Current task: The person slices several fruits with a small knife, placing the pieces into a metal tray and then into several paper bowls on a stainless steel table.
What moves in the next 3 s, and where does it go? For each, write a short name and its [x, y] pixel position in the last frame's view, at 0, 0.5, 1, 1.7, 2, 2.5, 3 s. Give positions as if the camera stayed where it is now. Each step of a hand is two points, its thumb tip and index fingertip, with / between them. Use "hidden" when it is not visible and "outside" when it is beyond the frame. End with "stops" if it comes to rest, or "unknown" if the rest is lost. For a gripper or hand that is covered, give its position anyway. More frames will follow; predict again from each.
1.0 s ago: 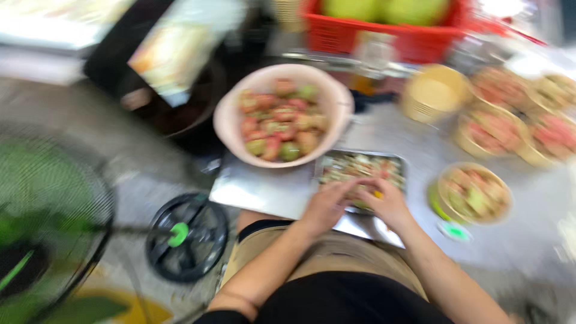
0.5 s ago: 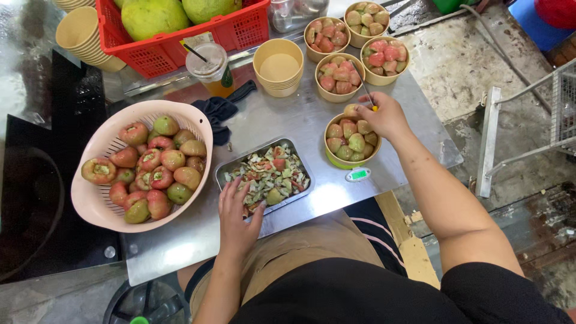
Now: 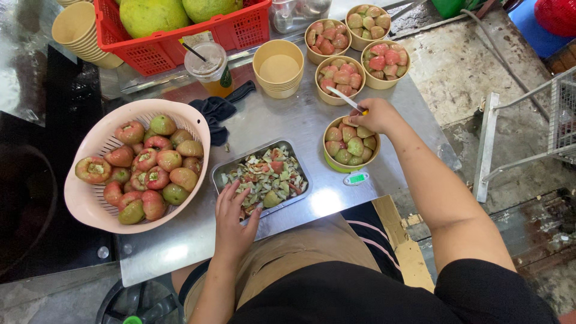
small knife with yellow handle: [347, 100] [351, 102] [367, 110] [341, 106] [338, 108] [336, 126] [331, 122]
cut piece of rose apple: [351, 121] [355, 122] [363, 130] [363, 130] [363, 130] hidden hidden
left hand: [258, 210]/[248, 189] [257, 210]/[249, 193] [260, 210]/[253, 193] [261, 211]/[255, 194] stops
right hand: [352, 120]/[356, 116] [361, 121]/[360, 114] [374, 132]/[371, 123] [350, 120]/[348, 114] [348, 125]/[350, 120] [348, 136]/[345, 128] [343, 141]/[348, 129]

